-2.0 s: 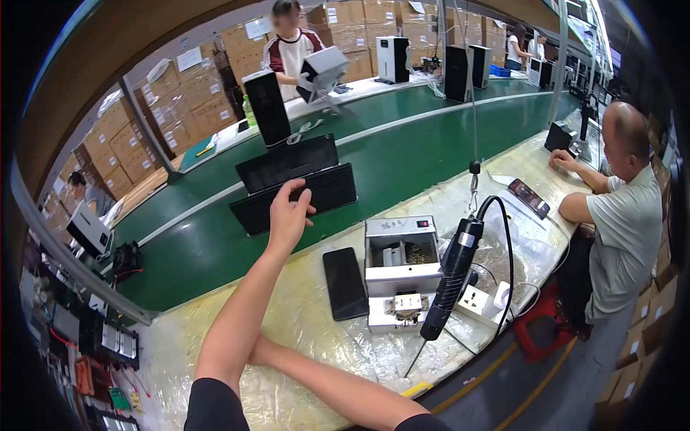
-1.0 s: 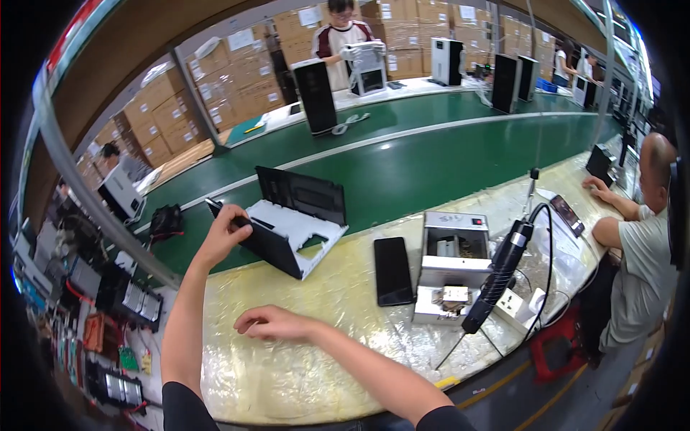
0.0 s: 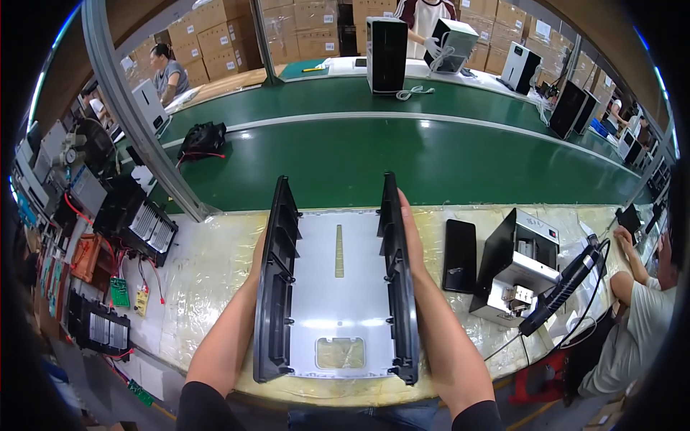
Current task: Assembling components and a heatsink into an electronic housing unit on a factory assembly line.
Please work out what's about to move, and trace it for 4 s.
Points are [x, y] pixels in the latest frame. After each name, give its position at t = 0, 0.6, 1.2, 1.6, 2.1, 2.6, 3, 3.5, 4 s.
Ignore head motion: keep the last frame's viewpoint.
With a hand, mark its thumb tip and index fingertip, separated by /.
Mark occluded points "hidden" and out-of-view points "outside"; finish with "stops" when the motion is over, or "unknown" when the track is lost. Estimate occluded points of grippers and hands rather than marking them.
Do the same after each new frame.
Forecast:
black and white plastic housing: [339, 289] [360, 299] stops
left hand: [272, 218]/[291, 215] [286, 226]/[312, 235] [290, 242]/[289, 200] [292, 243]/[292, 199] [291, 242]/[292, 202] [289, 241]/[297, 203] [289, 242]/[294, 203] [290, 245]/[295, 201] [302, 238]/[308, 203]
right hand: [405, 205]/[394, 187] [424, 212]/[411, 195] [424, 219]/[430, 178] [421, 223]/[422, 180] [420, 222]/[413, 190] [421, 221]/[410, 193] [425, 217]/[411, 194] [427, 217]/[411, 194] [434, 216]/[420, 194]

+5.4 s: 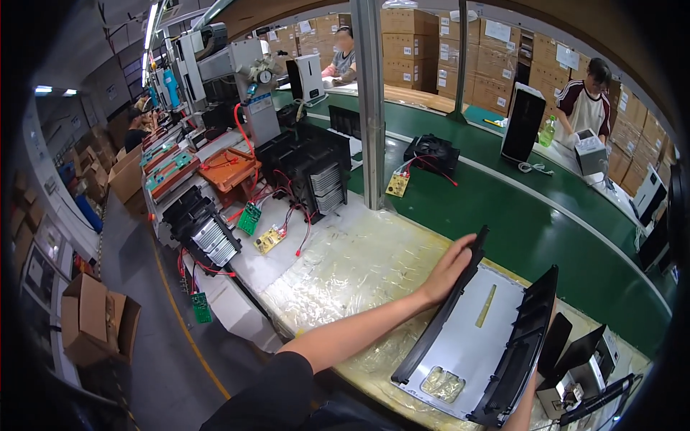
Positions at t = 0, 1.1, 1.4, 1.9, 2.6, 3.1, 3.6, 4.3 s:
black and white plastic housing: [478, 332] [433, 353] [473, 338] stops
black heatsink module with wired circuit board: [432, 154] [427, 154] [441, 112] [552, 85] [639, 333] [476, 307] [470, 308] [477, 311]
left hand: [467, 253]/[471, 234] [422, 161]/[398, 147] [403, 103]/[419, 107] [435, 83]/[508, 107] [457, 345]/[449, 323] [403, 378]/[418, 360] [407, 389]/[422, 371] [399, 396]/[413, 380]
right hand: [543, 300]/[538, 284] [499, 342]/[503, 329] [546, 319]/[554, 304] [522, 166]/[588, 48] [551, 283]/[618, 150] [477, 326]/[473, 267] [470, 323]/[483, 267] [600, 406]/[599, 402]

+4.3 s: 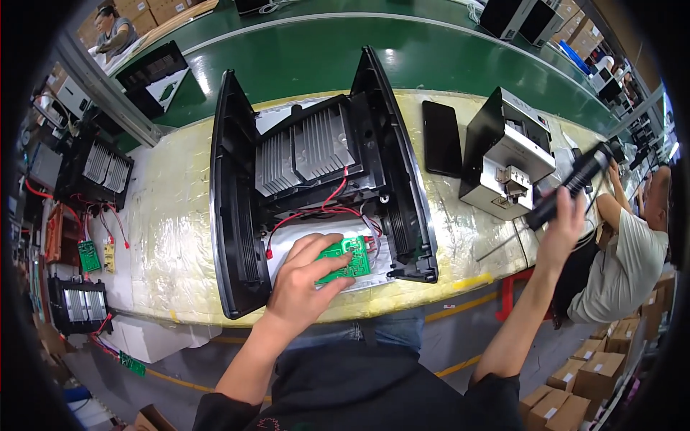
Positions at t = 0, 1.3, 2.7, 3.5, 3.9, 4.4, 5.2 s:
black electric screwdriver: [571, 185] [635, 171] [441, 162] [621, 157] hidden [408, 196] [190, 215]
left hand: [347, 282]/[345, 260] [365, 270]/[363, 252] [385, 271]/[381, 254] [325, 283]/[325, 271] [341, 279]/[345, 267] [361, 285]/[369, 265] [358, 288]/[365, 271]
right hand: [566, 188]/[562, 184] [611, 145]/[629, 123] [387, 159]/[443, 90] [575, 134]/[603, 98] unknown

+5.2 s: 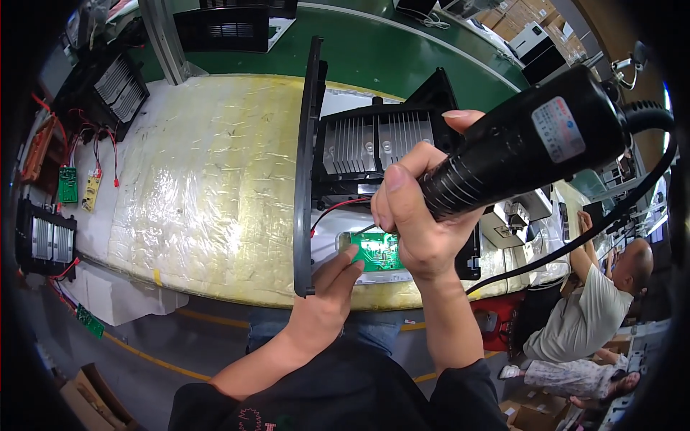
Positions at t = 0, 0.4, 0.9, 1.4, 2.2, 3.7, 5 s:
black heatsink module with wired circuit board: [377, 143] [377, 143] [377, 143] [377, 143] [377, 143] [377, 143] [398, 136]
black electric screwdriver: [507, 151] [597, 209] [596, 200] [607, 219] [592, 187] [564, 256] [576, 212]
left hand: [345, 282]/[357, 267] [320, 269]/[325, 257] [324, 288]/[329, 268] [324, 288]/[331, 268] [321, 286]/[327, 265] [348, 284]/[354, 265] [352, 173]/[373, 99]
right hand: [389, 169]/[448, 108] [475, 161]/[511, 117] [566, 185]/[591, 160] [583, 195]/[617, 180] [560, 169]/[587, 160] [408, 237]/[443, 192] [550, 193]/[555, 200]

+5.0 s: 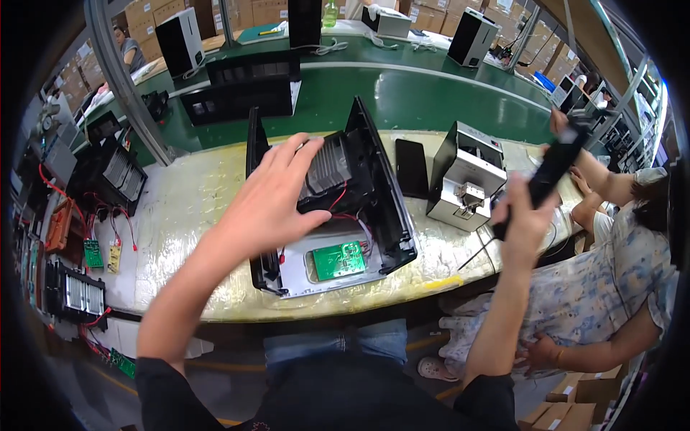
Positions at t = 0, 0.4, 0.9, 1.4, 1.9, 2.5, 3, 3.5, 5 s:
black and white plastic housing: [329, 210] [329, 210] [329, 210] [314, 212] [308, 212] [300, 207] [382, 88] [389, 120] [411, 99]
black heatsink module with wired circuit board: [323, 170] [301, 185] [317, 184] [332, 215] [326, 219] [303, 216] [383, 78] [394, 116] [421, 98]
black electric screwdriver: [542, 178] [495, 195] [501, 189] stops
left hand: [319, 210]/[317, 141] [293, 232]/[296, 146] [309, 226]/[317, 140] [331, 262]/[346, 176] [319, 258]/[340, 182] [254, 267]/[244, 207] [351, 95]/[338, 60] [353, 117]/[349, 89] [230, 142]/[210, 123]
right hand: [517, 170]/[528, 174] [475, 196]/[496, 186] [412, 229]/[437, 186] [406, 217]/[400, 182] [384, 218]/[385, 182] [367, 233]/[368, 202] [431, 75]/[432, 71] [424, 107]/[427, 97] [434, 209]/[424, 184]

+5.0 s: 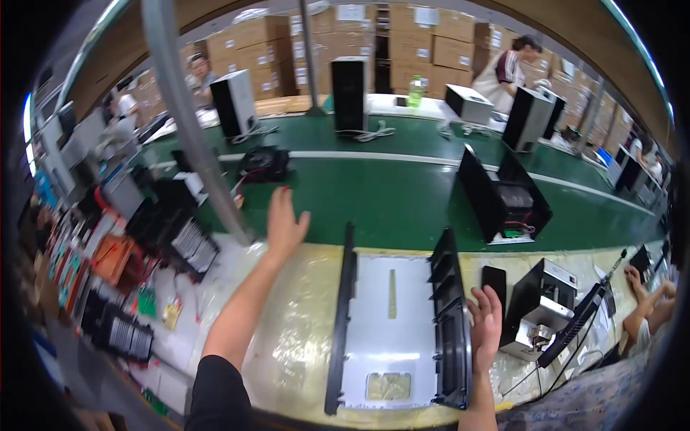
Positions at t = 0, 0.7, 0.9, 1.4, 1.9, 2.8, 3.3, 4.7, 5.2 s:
black heatsink module with wired circuit board: [264, 165] [258, 167] [257, 168] [268, 168] [283, 178] [339, 120] [388, 116] [365, 281] [378, 279]
left hand: [303, 214]/[288, 190] [253, 181]/[251, 172] [258, 183]/[253, 172] [268, 177]/[264, 170] [288, 199]/[281, 173] [262, 146]/[276, 124] [284, 253]/[267, 225] [359, 362]/[367, 350] [349, 356]/[358, 342]
right hand: [490, 315]/[485, 287] [405, 341]/[425, 315] [397, 333]/[416, 308] [389, 327]/[407, 304] [383, 328]/[403, 305] [400, 181]/[410, 77] [416, 191]/[414, 49] [371, 305]/[356, 250] [357, 302]/[346, 249]

